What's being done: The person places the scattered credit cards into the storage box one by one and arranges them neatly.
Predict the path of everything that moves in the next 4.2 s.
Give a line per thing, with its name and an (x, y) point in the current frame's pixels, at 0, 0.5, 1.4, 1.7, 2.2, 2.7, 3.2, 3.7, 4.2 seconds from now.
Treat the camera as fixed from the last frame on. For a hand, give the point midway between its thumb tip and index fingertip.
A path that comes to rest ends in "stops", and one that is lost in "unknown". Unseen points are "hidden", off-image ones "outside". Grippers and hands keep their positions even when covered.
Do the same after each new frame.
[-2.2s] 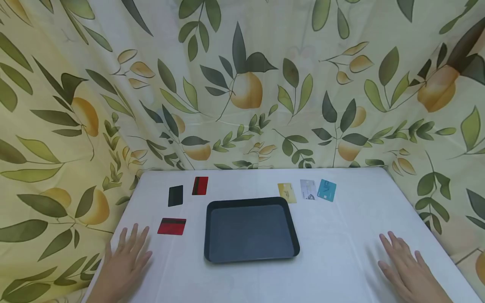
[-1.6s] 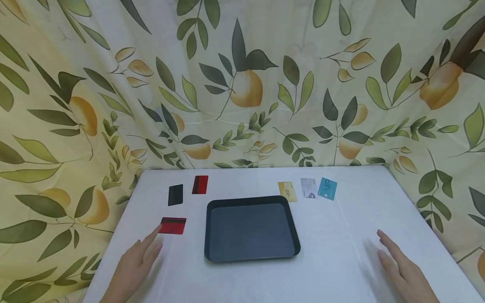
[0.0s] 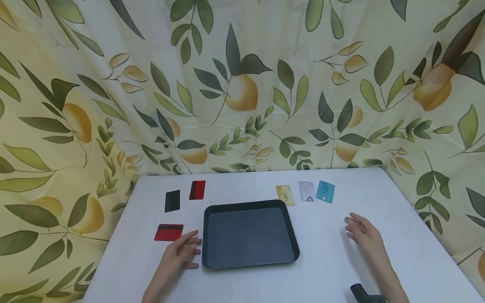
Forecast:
right hand: (358, 216) (349, 205) (338, 195) (336, 194) (338, 196) (340, 196) (340, 193) stops

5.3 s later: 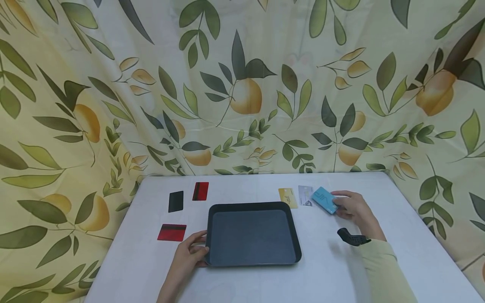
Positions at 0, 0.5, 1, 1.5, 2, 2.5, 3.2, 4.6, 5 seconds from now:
teal VIP card: (324, 200) (316, 201) (305, 202) (297, 204) (286, 214) (272, 221) (254, 230) (231, 246) (226, 249)
right hand: (344, 198) (330, 197) (319, 197) (312, 200) (301, 208) (286, 214) (267, 222) (243, 238) (239, 242)

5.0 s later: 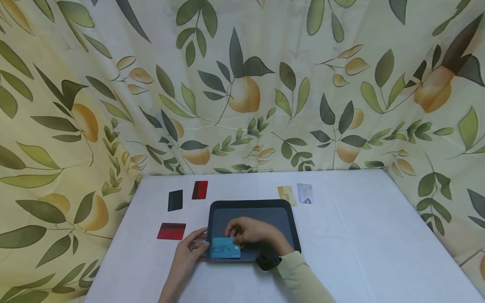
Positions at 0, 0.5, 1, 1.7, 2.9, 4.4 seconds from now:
right hand: (239, 240) (238, 243) (238, 244) (237, 245) (255, 217) (309, 195)

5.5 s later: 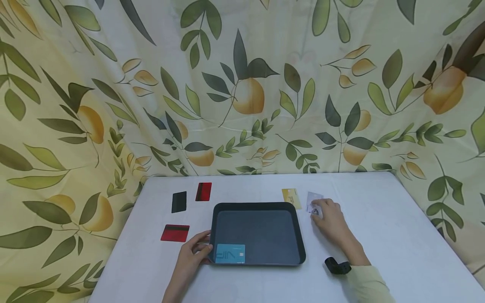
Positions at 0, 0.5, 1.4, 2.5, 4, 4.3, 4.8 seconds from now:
silver-white card: (314, 202) (317, 202) (318, 204) (324, 207) (301, 209) (295, 211) (283, 215)
right hand: (321, 209) (323, 204) (326, 203) (334, 200) (305, 199) (298, 200) (286, 205)

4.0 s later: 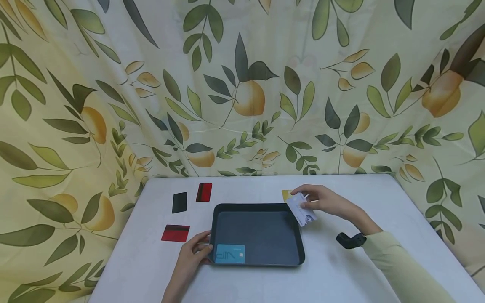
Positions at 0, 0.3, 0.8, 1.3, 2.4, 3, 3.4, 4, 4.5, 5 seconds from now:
silver-white card: (301, 210) (295, 212) (283, 215) (269, 222) (242, 228) (233, 230) stops
right hand: (304, 200) (298, 201) (285, 206) (270, 213) (244, 223) (235, 225) (234, 226) (234, 226) (233, 226) (237, 218)

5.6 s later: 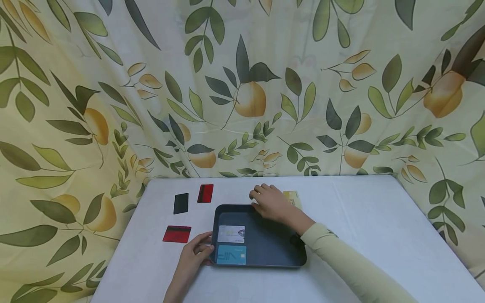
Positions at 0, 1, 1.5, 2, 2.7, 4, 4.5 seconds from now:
right hand: (260, 202) (287, 189) (292, 194) (293, 196) (293, 197) (305, 188) (307, 183)

